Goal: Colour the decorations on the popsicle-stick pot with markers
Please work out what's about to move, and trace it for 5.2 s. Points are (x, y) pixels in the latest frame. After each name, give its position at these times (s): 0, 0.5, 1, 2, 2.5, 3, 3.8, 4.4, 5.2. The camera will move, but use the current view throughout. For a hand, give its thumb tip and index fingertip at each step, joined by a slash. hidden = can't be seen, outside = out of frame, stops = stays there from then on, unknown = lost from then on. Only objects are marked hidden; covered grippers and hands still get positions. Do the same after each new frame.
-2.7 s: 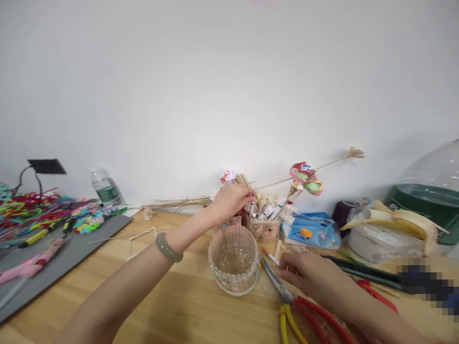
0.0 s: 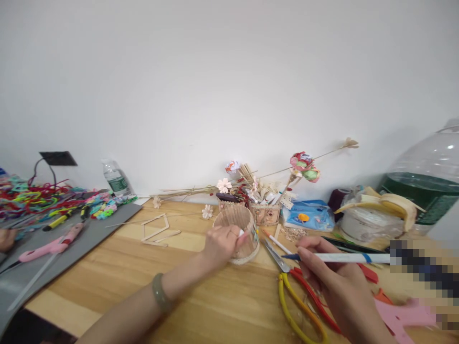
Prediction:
popsicle-stick pot with lace trim: (240, 236) (254, 268) (257, 283) (259, 285) stops
white marker with blue bands: (341, 258) (299, 232) (291, 237) (288, 240) (287, 239) (289, 240) (291, 241) (291, 248) (294, 249)
left hand: (246, 234)/(238, 244) (242, 229)/(237, 248) (245, 238)/(236, 254) stops
right hand: (297, 245)/(297, 254) (259, 226)/(273, 237) (254, 228)/(268, 245) (252, 230)/(266, 246) (254, 230)/(267, 246) (253, 230)/(266, 245) (256, 230)/(268, 245) (257, 230)/(271, 246) (257, 233)/(271, 251)

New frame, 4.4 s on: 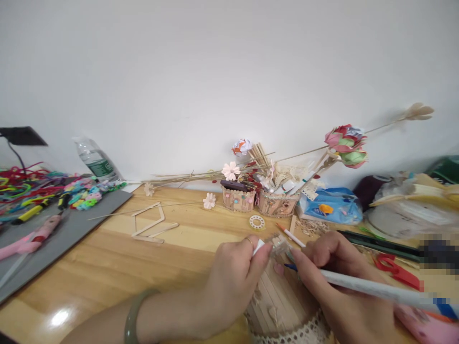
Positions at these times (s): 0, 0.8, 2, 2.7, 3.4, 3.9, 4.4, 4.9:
white marker with blue bands: (369, 288) (369, 285) (364, 286) (363, 289) (356, 288) (347, 289) stops
right hand: (295, 244)/(320, 273) (292, 246)/(317, 277) (290, 251)/(317, 282) (291, 252)/(319, 284) (287, 256)/(310, 275) (281, 258)/(303, 283) (288, 258)/(317, 290) (281, 258)/(306, 286)

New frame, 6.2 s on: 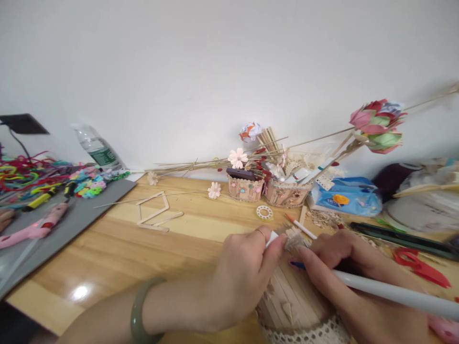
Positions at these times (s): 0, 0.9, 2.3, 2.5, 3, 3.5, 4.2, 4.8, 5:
popsicle-stick pot with lace trim: (295, 299) (294, 298) (308, 299) (315, 308) (326, 319) (309, 313) stops
white marker with blue bands: (380, 289) (376, 284) (447, 269) outside outside outside outside outside outside
small white marker cap: (272, 238) (272, 238) (275, 247) (277, 253) (281, 267) (281, 259) stops
left hand: (277, 237)/(264, 261) (278, 236)/(265, 260) (285, 245)/(285, 275) (285, 255)/(285, 281) (292, 267)/(295, 301) (286, 262)/(279, 285) (287, 258)/(277, 284) (287, 261)/(278, 285) (289, 262)/(280, 288)
right hand: (301, 253)/(327, 278) (295, 245)/(316, 267) (361, 228)/(386, 252) (452, 242)/(427, 273) (368, 263)/(415, 304) (340, 284)/outside (336, 284)/outside (344, 281)/(396, 343) (342, 277)/(392, 335)

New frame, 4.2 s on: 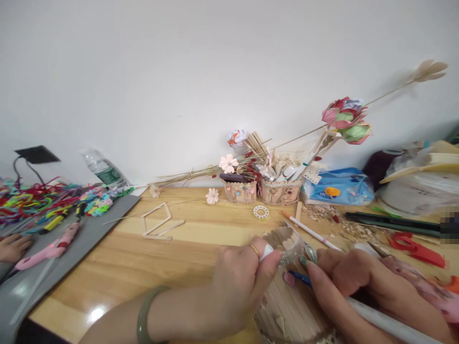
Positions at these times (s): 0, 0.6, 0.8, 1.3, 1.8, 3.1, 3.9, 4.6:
popsicle-stick pot with lace trim: (290, 296) (294, 297) (295, 297) (295, 296) (296, 297) (296, 296) (310, 321) (311, 325)
white marker with blue bands: (369, 314) (380, 319) (383, 321) (386, 321) (388, 326) (392, 325) (447, 278) (383, 248)
small white marker cap: (267, 251) (266, 252) (266, 252) (266, 251) (266, 251) (266, 251) (274, 263) (278, 267)
left hand: (270, 249)/(263, 274) (271, 252)/(267, 276) (272, 253)/(269, 278) (273, 251)/(273, 276) (273, 250)/(273, 276) (274, 252)/(273, 276) (281, 265)/(278, 285) (293, 275)/(288, 291)
right hand: (308, 265)/(350, 313) (315, 263)/(355, 308) (313, 259)/(352, 302) (315, 265)/(358, 312) (313, 270)/(346, 320) (320, 270)/(373, 323) (368, 223)/(398, 277) (327, 204)/(365, 252)

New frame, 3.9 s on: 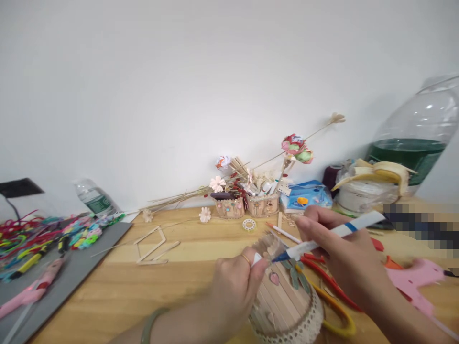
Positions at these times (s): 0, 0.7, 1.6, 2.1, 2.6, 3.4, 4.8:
popsicle-stick pot with lace trim: (284, 297) (283, 299) (283, 298) (279, 295) (277, 284) (273, 276) (278, 289)
white marker with blue bands: (330, 237) (306, 228) (289, 227) (277, 223) (277, 215) (288, 212) (332, 185)
small white marker cap: (257, 259) (259, 261) (257, 258) (250, 254) (253, 239) (251, 229) (277, 191)
left hand: (261, 259)/(261, 278) (267, 262)/(268, 280) (263, 257)/(266, 275) (255, 250)/(257, 262) (254, 237)/(269, 247) (253, 234)/(257, 228) (260, 249)/(272, 251)
right hand: (295, 214)/(317, 245) (277, 206)/(301, 234) (259, 211)/(282, 234) (252, 209)/(271, 231) (261, 197)/(273, 221) (269, 194)/(273, 218) (341, 161)/(332, 192)

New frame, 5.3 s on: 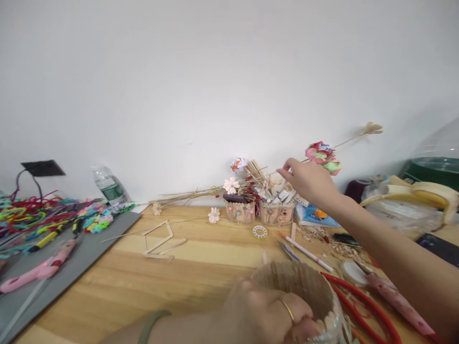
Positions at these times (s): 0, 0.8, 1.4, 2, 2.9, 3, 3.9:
popsicle-stick pot with lace trim: (300, 304) (301, 308) (302, 309) (278, 306) (261, 297) (261, 295) (260, 300)
white marker with red and orange bands: hidden hidden hidden hidden (281, 218) (279, 217) (323, 254)
left hand: (322, 335)/(309, 323) (319, 327)/(310, 327) (321, 333)/(312, 331) (284, 278)/(280, 291) (255, 234)/(265, 239) (254, 233)/(264, 240) (262, 236)/(265, 232)
right hand: (280, 173)/(285, 170) (275, 187)/(275, 182) (281, 192)/(281, 185) (279, 182)/(279, 176) (296, 184)/(302, 185) (294, 186)/(298, 186) (282, 237)/(287, 253)

